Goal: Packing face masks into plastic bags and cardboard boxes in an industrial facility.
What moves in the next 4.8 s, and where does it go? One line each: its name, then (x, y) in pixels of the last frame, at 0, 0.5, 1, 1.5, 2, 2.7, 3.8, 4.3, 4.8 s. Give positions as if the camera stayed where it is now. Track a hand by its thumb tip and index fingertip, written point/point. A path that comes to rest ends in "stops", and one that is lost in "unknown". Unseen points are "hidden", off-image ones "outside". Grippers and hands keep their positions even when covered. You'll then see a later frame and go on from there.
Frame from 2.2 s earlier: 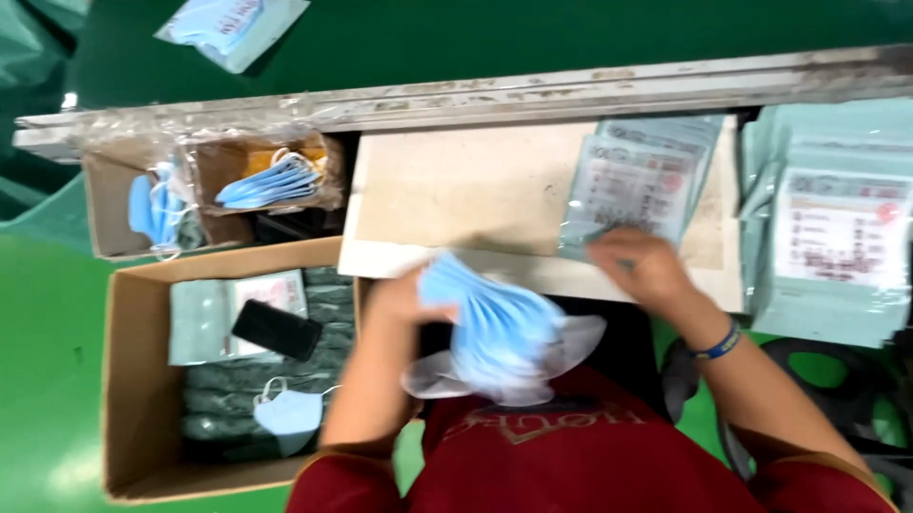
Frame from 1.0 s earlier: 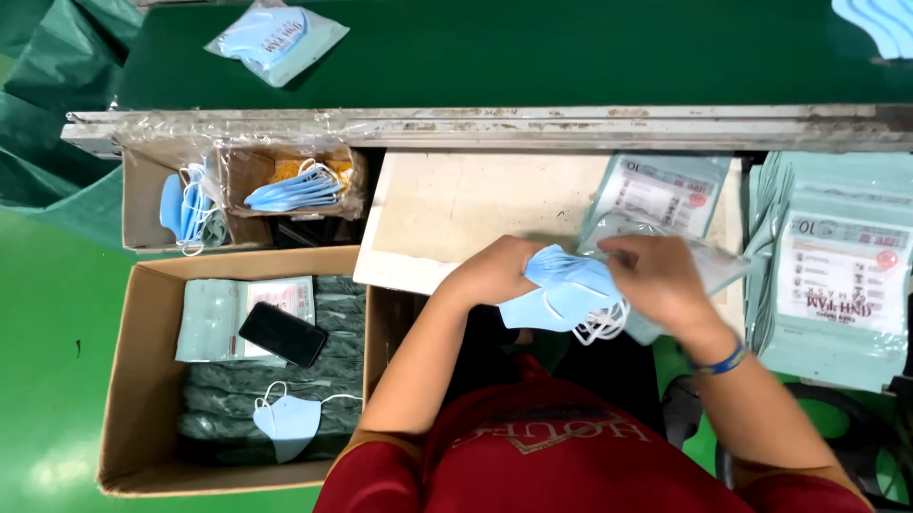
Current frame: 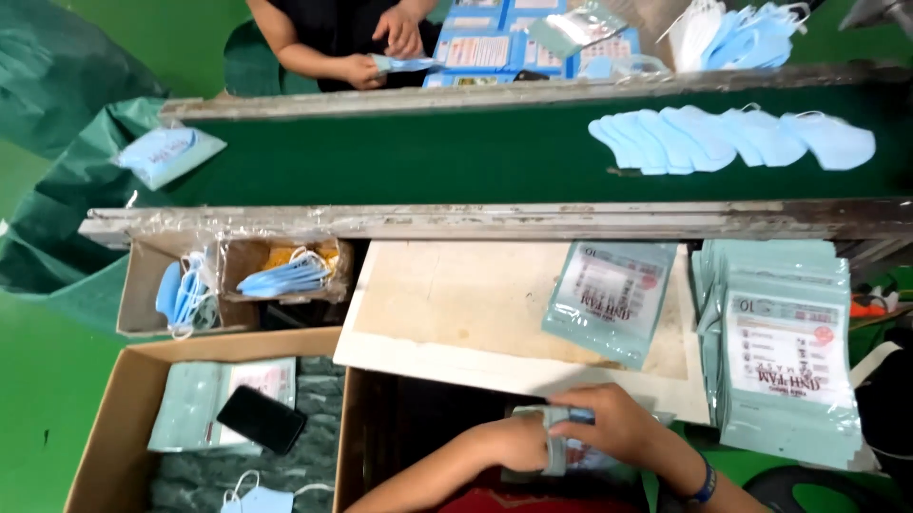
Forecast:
stack of blue face masks: (578, 449) (576, 421) (595, 420) (502, 237) (326, 188) stops
printed plastic mask bag: (585, 442) (575, 410) (593, 410) (488, 231) (316, 189) stops
stack of blue face masks: (671, 140) (671, 140) (671, 140) (671, 140) (574, 146) (553, 262) (518, 332) (550, 338) (555, 389)
printed plastic mask bag: (609, 299) (609, 299) (609, 299) (609, 299) (609, 299) (609, 299) (609, 299) (609, 299) (628, 294)
left hand: (570, 461)/(575, 455) (570, 392)/(561, 361) (578, 396)/(563, 385) (439, 238)/(441, 237) (552, 164)/(513, 163) (552, 296)/(525, 203) (520, 373)/(514, 317) (521, 390)/(512, 335) (535, 386)/(548, 363)
right hand: (557, 427)/(552, 384) (589, 386)/(586, 383) (630, 385)/(627, 383) (709, 173)/(739, 151) (590, 171)/(613, 167) (577, 289)/(569, 257) (528, 367)/(525, 335) (534, 381)/(526, 361) (620, 348)/(619, 341)

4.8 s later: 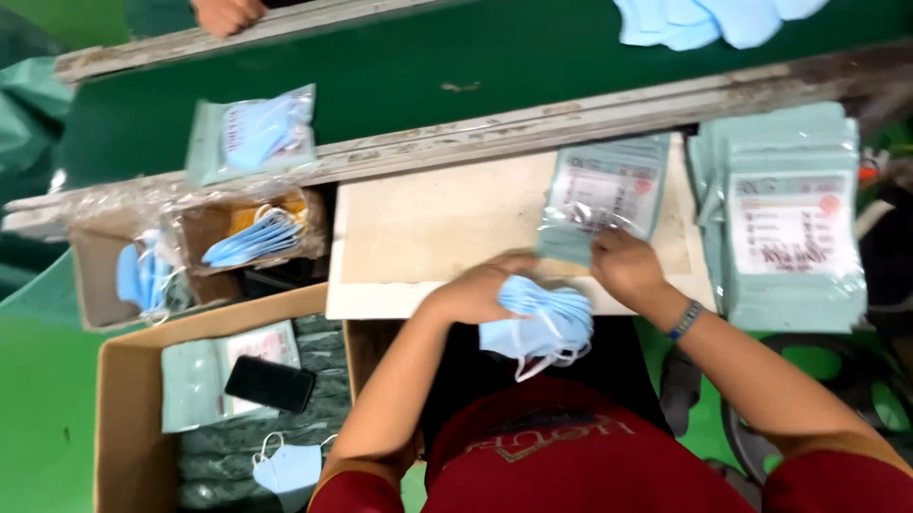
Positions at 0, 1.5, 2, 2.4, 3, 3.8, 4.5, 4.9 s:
stack of blue face masks: (539, 319) (457, 264) (467, 325) (480, 289) (496, 286) (553, 387) (555, 404) (573, 389)
printed plastic mask bag: (602, 204) (558, 206) (538, 262) (543, 259) (501, 282) (553, 367) (554, 383) (573, 371)
left hand: (518, 318)/(529, 292) (454, 261)/(459, 251) (476, 305)/(491, 270) (497, 282)/(496, 267) (517, 304)/(522, 277) (536, 344)/(533, 326) (541, 350)/(530, 346) (524, 347)/(510, 348)
right hand: (598, 260)/(596, 253) (550, 253)/(543, 243) (558, 270)/(536, 247) (497, 304)/(492, 263) (522, 317)/(505, 280) (565, 326)/(555, 303) (571, 325)/(571, 318) (623, 307)/(617, 303)

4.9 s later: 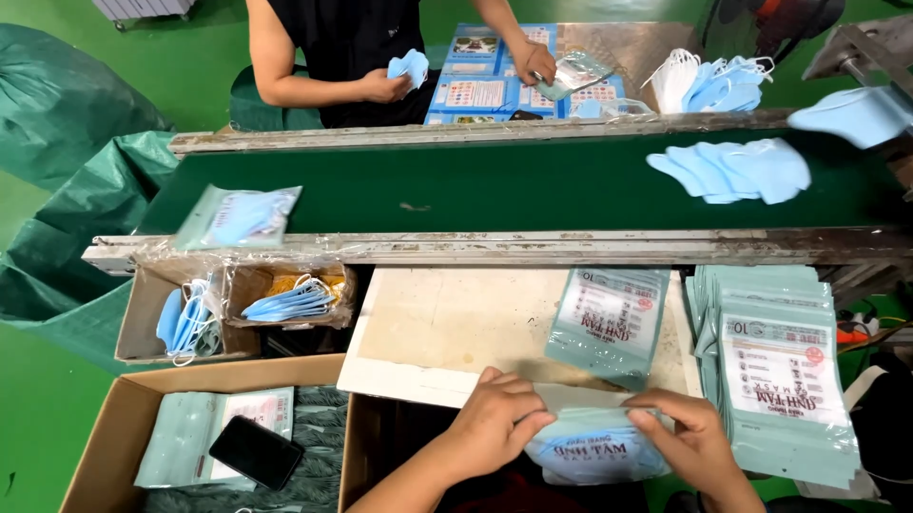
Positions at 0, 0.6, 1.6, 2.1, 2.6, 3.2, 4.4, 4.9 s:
stack of blue face masks: (596, 449) (428, 177) (403, 168) stops
printed plastic mask bag: (596, 435) (420, 188) (410, 175) stops
stack of blue face masks: (730, 171) (730, 171) (590, 142) (531, 248) (482, 322) (509, 332) (579, 381) (566, 430)
printed plastic mask bag: (606, 322) (606, 322) (606, 322) (606, 322) (606, 322) (606, 322) (610, 303) (604, 314)
left hand: (549, 421)/(536, 421) (423, 276)/(422, 280) (559, 194)/(525, 172) (506, 333)/(474, 253) (506, 385)/(484, 312) (512, 373)/(502, 322) (568, 431)/(575, 379) (571, 448)/(583, 420)
right hand: (641, 411)/(636, 408) (631, 253)/(651, 220) (571, 200)/(579, 194) (544, 357)/(532, 301) (517, 379)/(515, 341) (528, 368)/(535, 340) (603, 365)/(606, 362) (599, 373)/(604, 364)

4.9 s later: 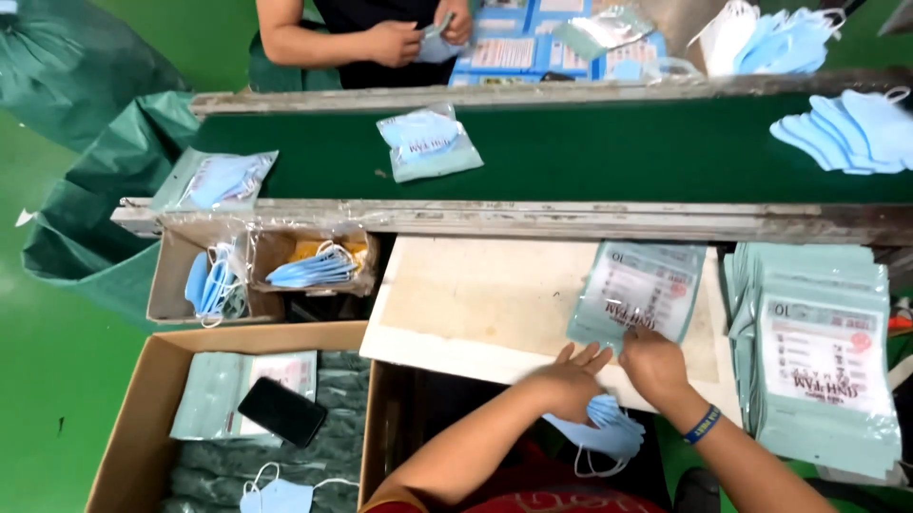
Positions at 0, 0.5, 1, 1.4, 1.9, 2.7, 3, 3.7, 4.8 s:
stack of blue face masks: (599, 429) (596, 430) (559, 350) (567, 333) (588, 338) (565, 428) (577, 447) (596, 393) (543, 267)
printed plastic mask bag: (638, 296) (630, 313) (644, 329) (606, 331) (584, 346) (556, 429) (574, 438) (597, 384) (536, 257)
left hand: (594, 429)/(607, 401) (586, 426)/(600, 402) (564, 347)/(562, 335) (550, 354)/(565, 337) (561, 364)/(573, 356) (550, 421)/(544, 375) (562, 413)/(557, 396) (578, 378)/(576, 367) (472, 268)/(481, 269)
right hand: (627, 354)/(632, 345) (617, 322)/(606, 312) (579, 351)/(579, 323) (563, 372)/(559, 337) (560, 410)/(557, 363) (583, 381)/(580, 369) (596, 399)/(605, 387) (613, 374)/(607, 366) (674, 307)/(684, 265)

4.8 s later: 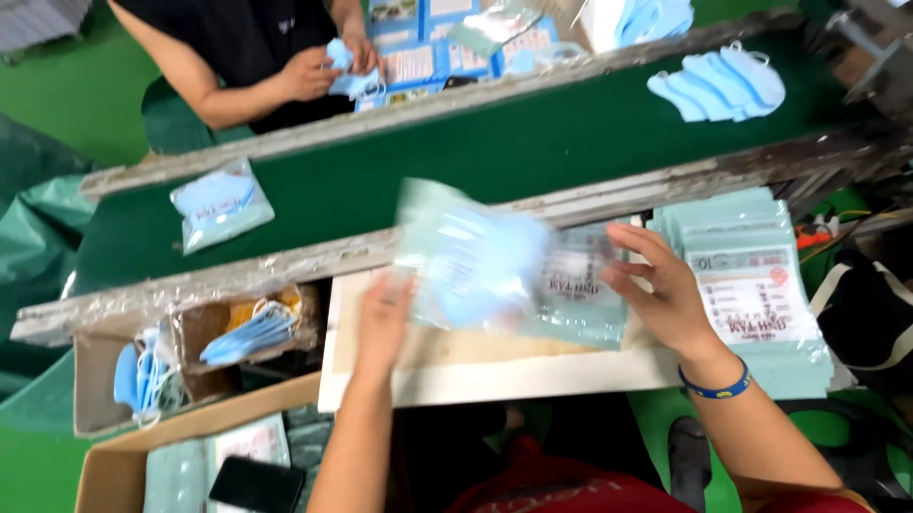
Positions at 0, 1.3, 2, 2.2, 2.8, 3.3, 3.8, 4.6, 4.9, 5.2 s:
stack of blue face masks: (485, 266) (213, 205) stops
printed plastic mask bag: (474, 259) (219, 206) stops
stack of blue face masks: (718, 86) (645, 115) (509, 138) (497, 135) (525, 139) (471, 326) (499, 376) (520, 330) (525, 329) (527, 327)
left hand: (413, 288)/(423, 285) (436, 346)/(424, 330) (438, 326)/(426, 309) (446, 223)/(428, 207) (526, 159)/(484, 116) (486, 370)/(457, 300) (494, 371)/(483, 323) (447, 337)/(500, 325) (461, 341)/(500, 326) (464, 339)/(500, 324)
right hand: (606, 278)/(604, 236) (671, 133)/(711, 118) (515, 178)/(540, 158) (518, 164)/(535, 140) (549, 159)/(572, 133) (492, 357)/(486, 315) (509, 355)/(505, 330) (515, 321)/(482, 332) (522, 328)/(509, 340) (527, 325)/(515, 337)

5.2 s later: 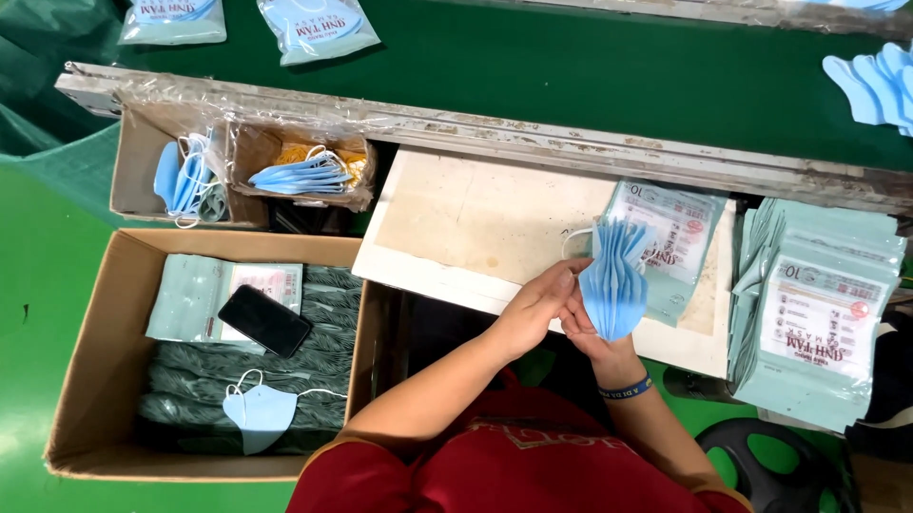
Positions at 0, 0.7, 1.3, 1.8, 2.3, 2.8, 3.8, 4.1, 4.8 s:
stack of blue face masks: (615, 278) (673, 269) (584, 261) (589, 264) (593, 330) (610, 369) (600, 251) (613, 237) (618, 366)
printed plastic mask bag: (668, 245) (668, 245) (668, 245) (668, 245) (670, 236) (664, 248) (668, 238) (638, 234) (625, 350)
single blue face mask: hidden hidden (504, 208) (585, 259) hidden hidden hidden hidden hidden
left hand: (565, 269)/(595, 267) (428, 178)/(431, 175) (485, 223)/(472, 201) (575, 270)/(556, 232) (581, 324)/(601, 290) (610, 368)/(618, 341) (587, 263)/(592, 254) (585, 274)/(597, 258) (603, 346)/(604, 309)
right hand: (610, 275)/(594, 283) (650, 278)/(646, 289) (583, 278)/(589, 245) (585, 286)/(588, 261) (657, 289)/(659, 276) (655, 274)/(661, 261) (597, 276)/(605, 235) (593, 295)/(595, 261) (613, 331)/(614, 336)

